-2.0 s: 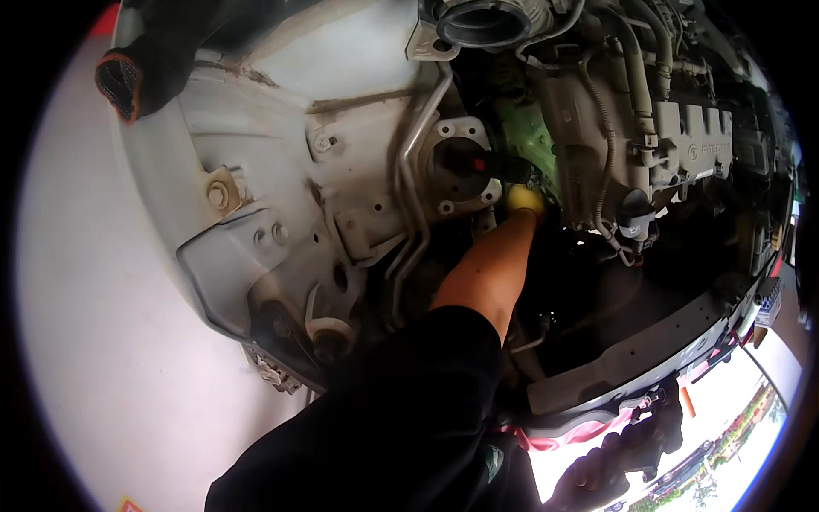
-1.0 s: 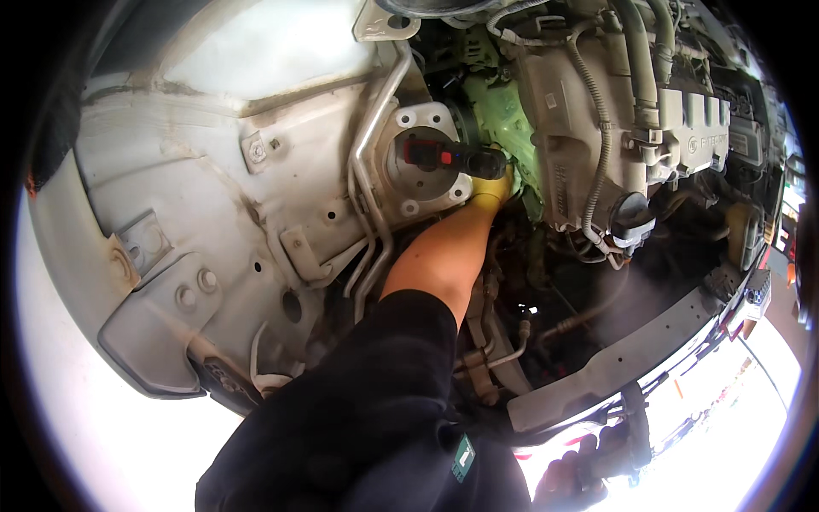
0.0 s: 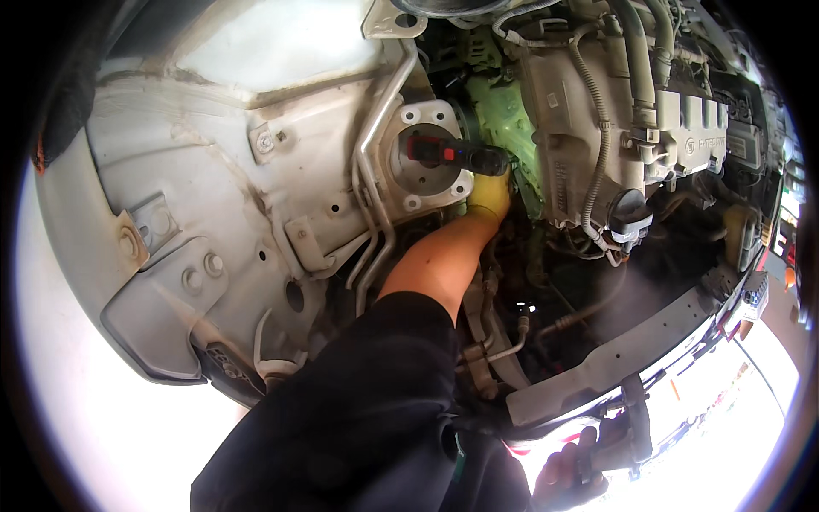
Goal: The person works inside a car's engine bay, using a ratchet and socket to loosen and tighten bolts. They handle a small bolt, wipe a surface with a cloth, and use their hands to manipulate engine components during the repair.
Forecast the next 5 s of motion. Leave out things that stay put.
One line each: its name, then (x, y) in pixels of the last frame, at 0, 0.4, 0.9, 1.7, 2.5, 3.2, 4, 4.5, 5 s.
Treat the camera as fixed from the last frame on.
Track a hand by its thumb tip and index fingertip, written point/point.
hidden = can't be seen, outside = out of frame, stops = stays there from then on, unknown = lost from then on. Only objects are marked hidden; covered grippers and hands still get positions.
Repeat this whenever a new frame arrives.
dark cast-metal engine housing with bolts: (624, 431) (623, 424) (622, 420) (614, 409) (615, 411) (617, 411) (617, 409) (617, 418) (607, 476)
left hand: (505, 179)/(505, 159) (516, 190)/(511, 183) (520, 192)/(513, 178) (511, 198)/(506, 167) (512, 207)/(508, 189) (514, 195)/(511, 176) (511, 164)/(500, 163) (510, 196)/(503, 194) (528, 296)/(521, 287)
right hand: (605, 453)/(603, 413) (605, 452)/(601, 412) (605, 455)/(596, 415) (603, 446)/(597, 408) (597, 456)/(593, 417) (596, 451)/(585, 416) (594, 451)/(582, 415) (593, 462)/(584, 423) (579, 507)/(582, 468)

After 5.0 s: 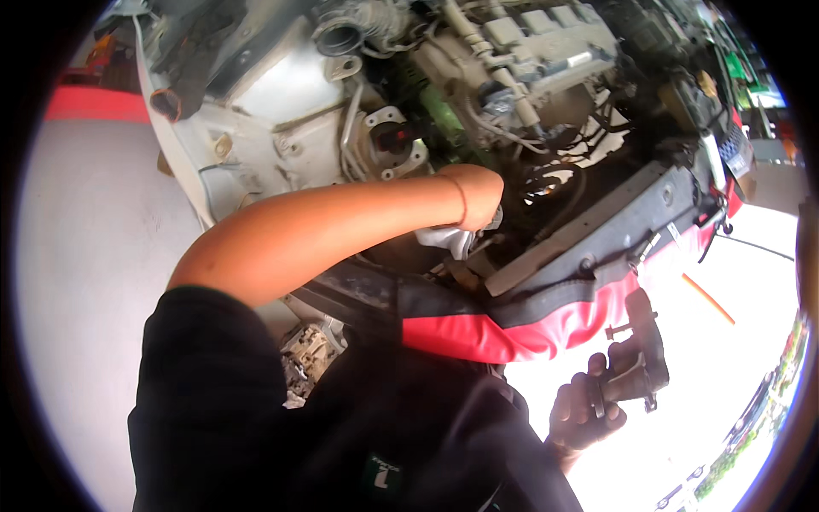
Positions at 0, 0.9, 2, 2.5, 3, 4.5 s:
dark cast-metal engine housing with bolts: (637, 358) (637, 311) (461, 177) (466, 177) (491, 191) (482, 184)
thin metal gasket: (456, 238) (571, 308) (358, 239) hidden hidden hidden
left hand: (485, 215)/(478, 211) (540, 305)/(552, 292) (338, 282)/(357, 249) (340, 286)/(359, 250) (404, 228)/(399, 228) (463, 183)/(463, 178)
right hand: (619, 409)/(603, 361) (622, 377)/(594, 334) (453, 190)/(467, 185) (449, 190)/(464, 187) (470, 200)/(476, 198) (478, 193)/(472, 199)

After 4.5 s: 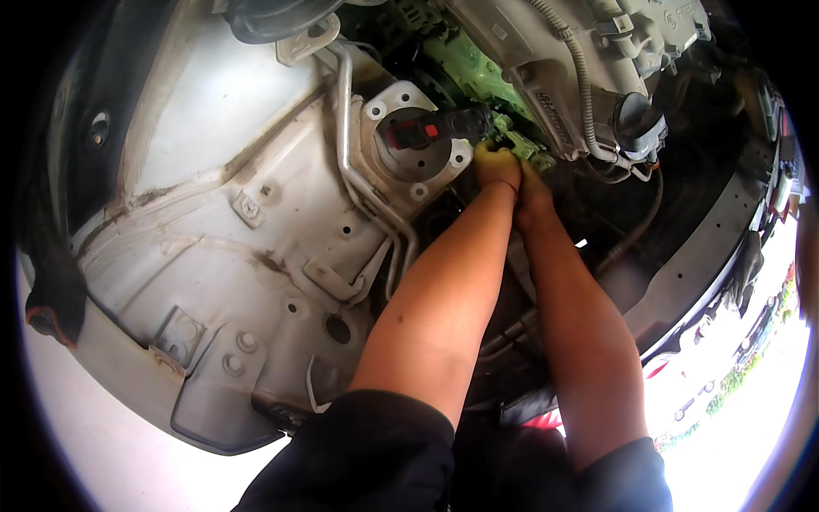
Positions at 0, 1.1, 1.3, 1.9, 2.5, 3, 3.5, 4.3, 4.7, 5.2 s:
dark cast-metal engine housing with bolts: (518, 143) (515, 140) (518, 140) (517, 142) (518, 142) (520, 143) (518, 143) (515, 146) (512, 152) (504, 155)
right hand: (517, 158)/(506, 161) (517, 158)/(501, 159) (514, 157)/(501, 157) (516, 158)/(502, 159) (517, 156)/(503, 157) (518, 157)/(506, 160) (516, 158)/(503, 161) (507, 158)/(502, 161) (500, 162)/(503, 162) (497, 163)/(506, 165)

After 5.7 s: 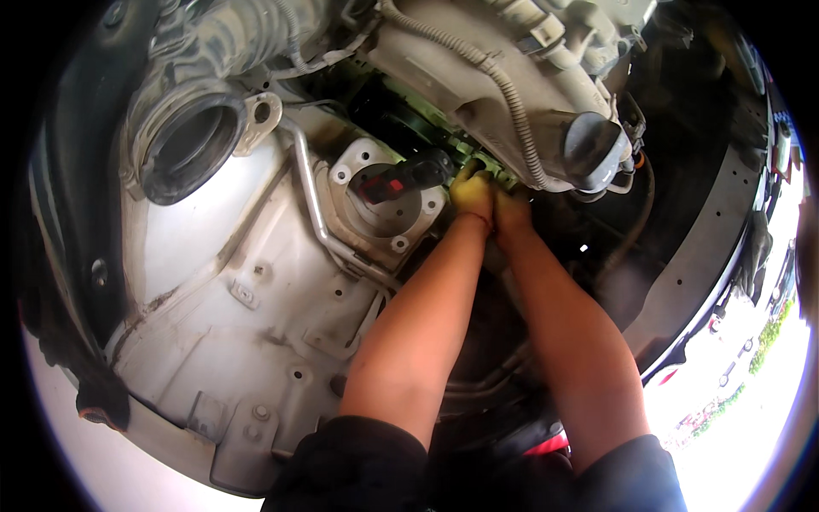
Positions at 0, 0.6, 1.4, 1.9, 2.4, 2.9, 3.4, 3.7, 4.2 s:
left hand: (483, 169)/(483, 159) (486, 171)/(479, 158) (490, 171)/(477, 155) (495, 172)/(483, 155) (469, 168)/(448, 155) (466, 163)/(452, 151) (470, 164)/(459, 145) (477, 164)/(461, 143) (472, 156)/(471, 138)

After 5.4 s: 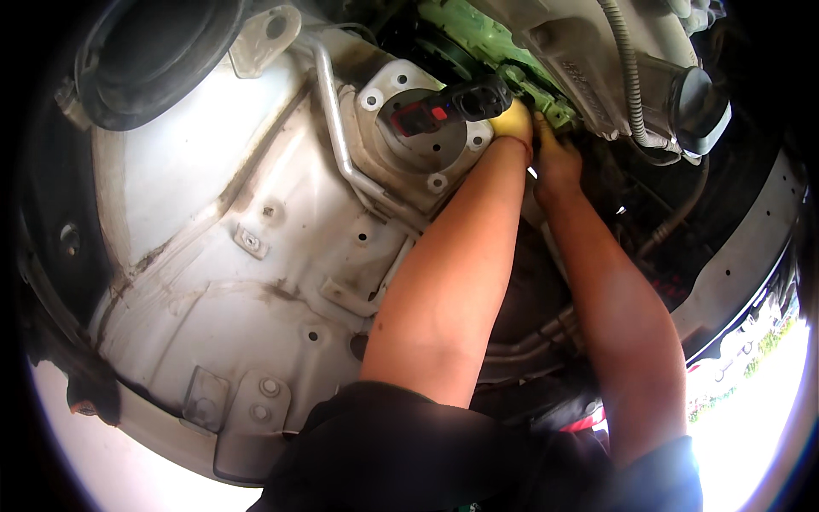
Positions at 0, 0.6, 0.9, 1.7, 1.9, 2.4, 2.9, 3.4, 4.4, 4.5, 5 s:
left hand: (514, 109)/(508, 96) (534, 96)/(531, 92) (517, 80)/(517, 75) (540, 96)/(519, 74) (547, 97)/(524, 75) (550, 99)/(526, 76) (544, 98)/(528, 76) (540, 92)/(526, 69) (511, 108)/(504, 99) (512, 98)/(503, 93) (520, 102)/(517, 97)
right hand: (538, 115)/(542, 121) (549, 119)/(551, 122) (544, 116)/(549, 121) (551, 110)/(551, 116) (561, 108)/(555, 113) (562, 101)/(549, 99) (558, 104)/(548, 102) (585, 149)/(580, 152) (545, 106)/(540, 114) (542, 106)/(536, 113) (546, 112)/(537, 117)

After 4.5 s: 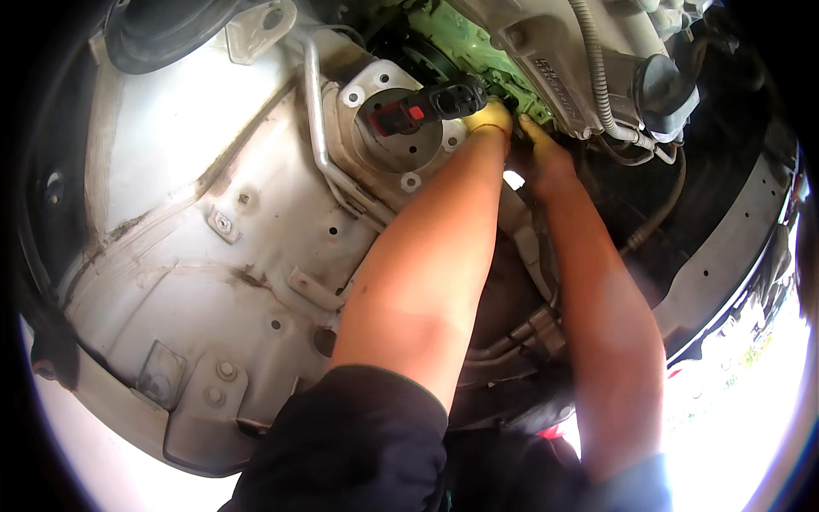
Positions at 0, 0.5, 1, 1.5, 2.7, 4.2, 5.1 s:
dark cast-metal engine housing with bolts: (525, 109) (527, 117) (529, 112) (541, 114) (531, 127) (523, 126) hidden
left hand: (493, 112)/(486, 107) (501, 115)/(498, 111) (503, 121)/(501, 118) (510, 124)/(504, 120) (511, 118)/(497, 107) (511, 112)/(507, 104) (465, 104)/(457, 96)
right hand: (521, 118)/(516, 126) (525, 124)/(517, 130) (526, 125)/(518, 128) (533, 122)/(519, 125) (518, 125)/(512, 128) (523, 130)/(519, 132) (537, 110)/(540, 111)

